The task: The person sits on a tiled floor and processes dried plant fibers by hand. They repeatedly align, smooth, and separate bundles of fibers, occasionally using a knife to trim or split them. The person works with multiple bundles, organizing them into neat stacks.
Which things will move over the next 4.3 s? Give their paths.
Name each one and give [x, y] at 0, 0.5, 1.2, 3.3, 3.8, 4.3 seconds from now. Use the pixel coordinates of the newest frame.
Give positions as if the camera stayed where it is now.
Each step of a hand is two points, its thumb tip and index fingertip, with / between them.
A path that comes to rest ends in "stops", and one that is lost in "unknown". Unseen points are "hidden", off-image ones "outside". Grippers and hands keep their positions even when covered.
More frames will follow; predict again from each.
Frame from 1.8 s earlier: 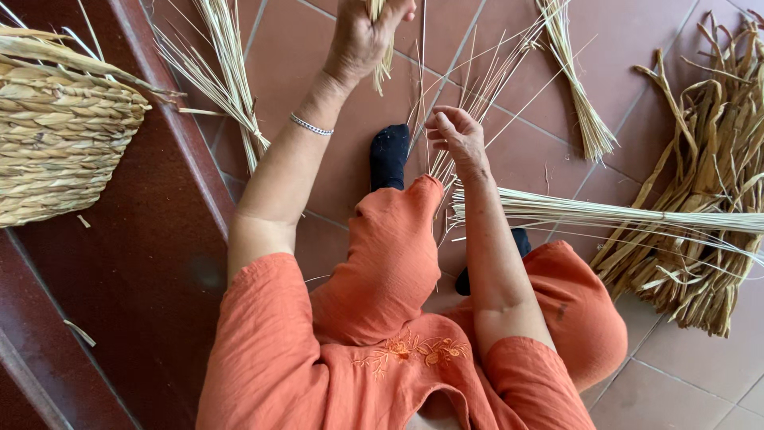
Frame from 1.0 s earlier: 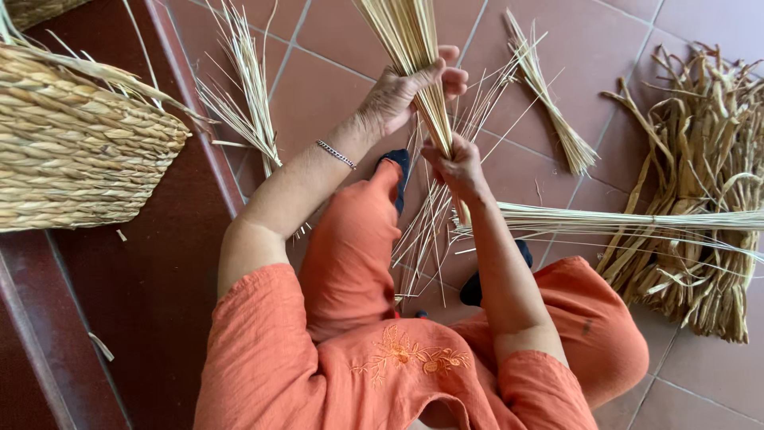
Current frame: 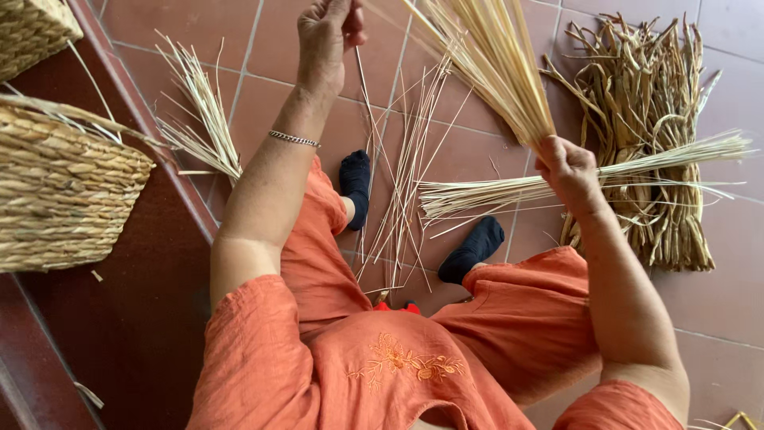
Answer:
thick untied bundle of pale fiber strips: [507, 74] [506, 90] [589, 119] [440, 111] hidden hidden
left hand: outside/[355, 12] outside/[395, 14] outside unknown
right hand: [548, 140]/[537, 164] [555, 156]/[549, 186] [595, 167]/[587, 190] [444, 154]/[462, 127] [471, 173]/[478, 160] [465, 204]/[472, 195]

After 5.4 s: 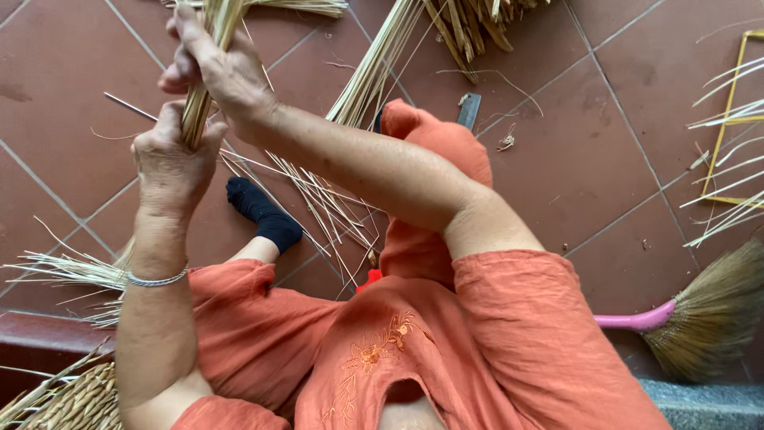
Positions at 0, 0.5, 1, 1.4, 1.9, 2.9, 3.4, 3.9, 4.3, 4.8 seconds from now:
thick untied bundle of pale fiber strips: [215, 42] [125, 106] [76, 205] [76, 179] [90, 188] [73, 171] [61, 171] [44, 170] [55, 149] [106, 60]
left hand: [215, 126]/[195, 116] [163, 172]/[164, 171] [40, 155]/[57, 166] [148, 182]/[147, 191] [171, 183]/[134, 179] [157, 185]/[156, 190] [149, 182]/[140, 183] [122, 170]/[141, 170] [149, 166]/[159, 175] [214, 175]/[214, 179]

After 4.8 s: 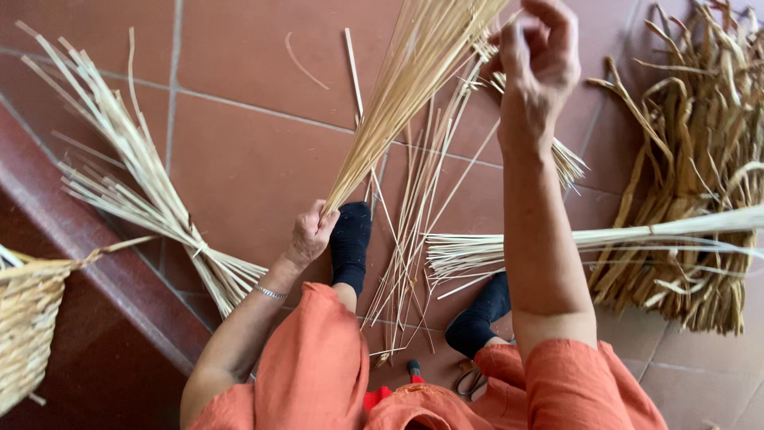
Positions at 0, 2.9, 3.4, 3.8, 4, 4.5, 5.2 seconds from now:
thick untied bundle of pale fiber strips: [400, 96] [272, 172] stops
thin bunch of loose pale fiber strips: [420, 197] [420, 197] [420, 197] [420, 197] [420, 197] [399, 212] [381, 199]
left hand: [339, 206]/[334, 205] [326, 230]/[327, 207] [379, 213]/[359, 210] [362, 176]/[329, 157] [370, 177]/[348, 167] [408, 205]/[393, 190] [384, 218]/[372, 214]

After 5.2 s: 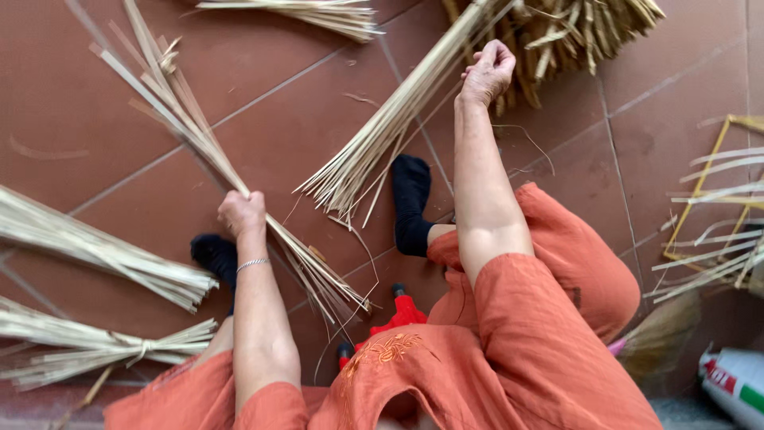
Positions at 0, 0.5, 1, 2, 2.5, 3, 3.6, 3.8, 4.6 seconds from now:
thin bunch of loose pale fiber strips: [227, 173] [189, 206] [164, 197] hidden hidden [186, 195] [160, 186] [122, 174] [13, 166]
left hand: [253, 184]/[243, 190] [211, 210]/[211, 213] [183, 193]/[195, 193] unknown
right hand: [496, 19]/[495, 24] [482, 33]/[501, 39] [450, 31]/[453, 40] unknown

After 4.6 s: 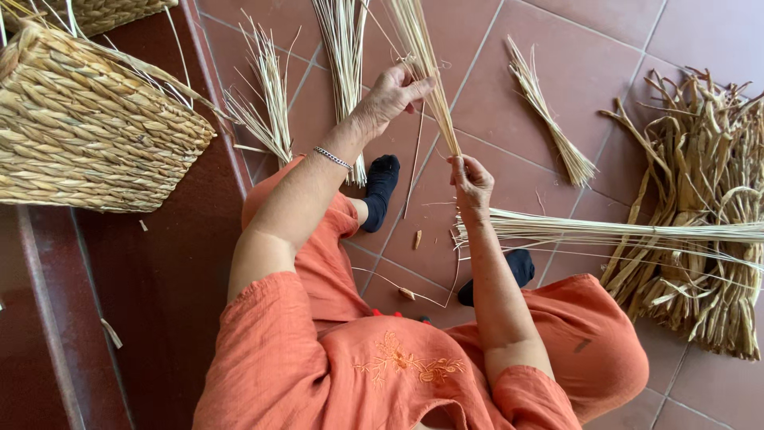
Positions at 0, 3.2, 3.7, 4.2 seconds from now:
thin bunch of loose pale fiber strips: [430, 78] [471, 200] [406, 132] [422, 153]
left hand: [435, 81]/[434, 82] [461, 228]/[456, 233] [407, 161]/[408, 169] [417, 171]/[427, 166]

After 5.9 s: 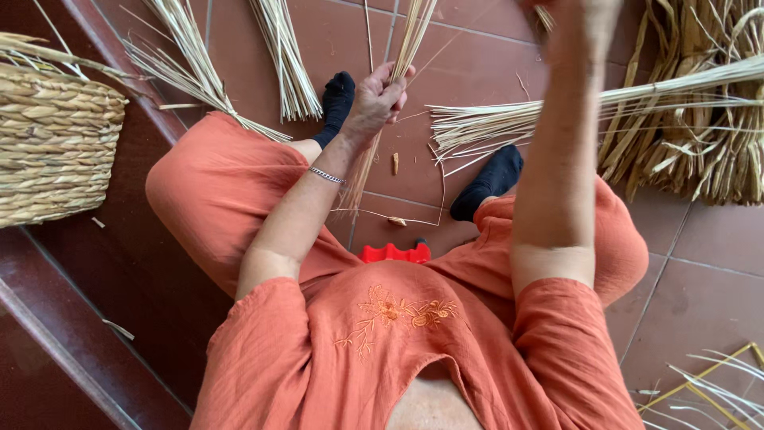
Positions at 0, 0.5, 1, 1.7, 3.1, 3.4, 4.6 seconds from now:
thin bunch of loose pale fiber strips: [400, 66] hidden hidden [207, 54] outside outside outside
single thin fiber strip: hidden hidden [334, 2] [318, 27] hidden hidden hidden

